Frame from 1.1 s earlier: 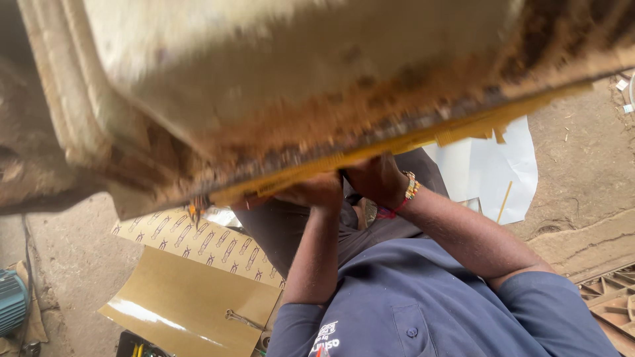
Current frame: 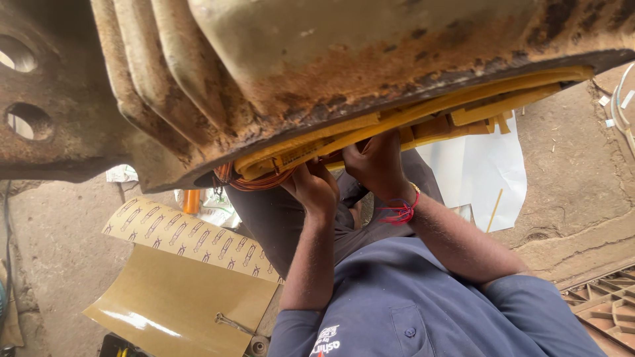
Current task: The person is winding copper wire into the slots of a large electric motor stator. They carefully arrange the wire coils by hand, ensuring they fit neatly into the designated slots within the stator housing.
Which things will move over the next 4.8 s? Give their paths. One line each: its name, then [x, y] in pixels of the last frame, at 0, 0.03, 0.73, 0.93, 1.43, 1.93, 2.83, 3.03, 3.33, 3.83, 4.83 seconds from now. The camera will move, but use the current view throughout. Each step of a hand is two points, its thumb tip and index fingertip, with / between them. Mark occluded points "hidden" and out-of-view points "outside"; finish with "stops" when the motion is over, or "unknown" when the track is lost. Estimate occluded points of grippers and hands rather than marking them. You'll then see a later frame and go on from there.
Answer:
copper wire coil: [260, 182] [260, 182] [277, 172] [275, 173] [268, 169] [266, 167] [292, 160] [271, 177] [242, 203] [255, 186] [257, 172]
left hand: [300, 152]/[292, 146] [300, 153]/[291, 147] [307, 158]/[295, 149] [307, 157]/[298, 148] [301, 146]/[299, 138] [294, 146]/[312, 154] [302, 147]/[272, 142] [317, 143]/[289, 137] [326, 144]/[298, 135] [317, 153]/[293, 142] [282, 143]/[289, 126]
right hand: [343, 135]/[344, 130] [344, 134]/[346, 127] [341, 147]/[331, 144] [338, 149]/[331, 148] [334, 141]/[330, 135] [335, 144]/[330, 130] [334, 153]/[328, 143] [340, 157]/[335, 152] [342, 162]/[339, 147] [340, 150]/[340, 148] [328, 143]/[327, 127]

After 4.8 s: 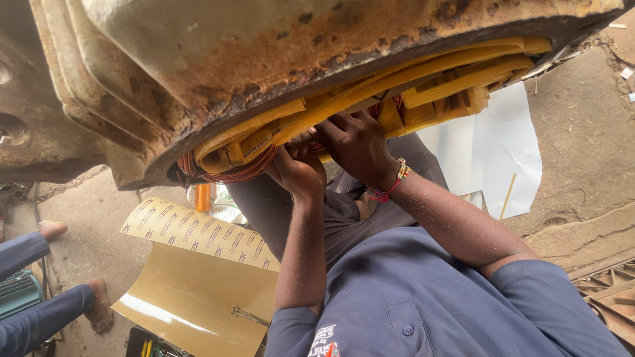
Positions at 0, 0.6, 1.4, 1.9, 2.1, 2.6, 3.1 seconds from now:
copper wire coil: [250, 170] [245, 171] [249, 167] [256, 166] [257, 169] [257, 187] [263, 154]
left hand: [273, 139]/[278, 122] [273, 134]/[288, 151] [272, 131]/[290, 146] [276, 129]/[293, 145] [280, 137]/[289, 142] [286, 153]/[295, 160] [329, 137]/[320, 114]
right hand: [316, 135]/[313, 120] [318, 133]/[314, 117] [319, 131]/[316, 115] [321, 133]/[315, 115] [325, 139]/[320, 129] [331, 154]/[326, 143] [346, 130]/[338, 112]

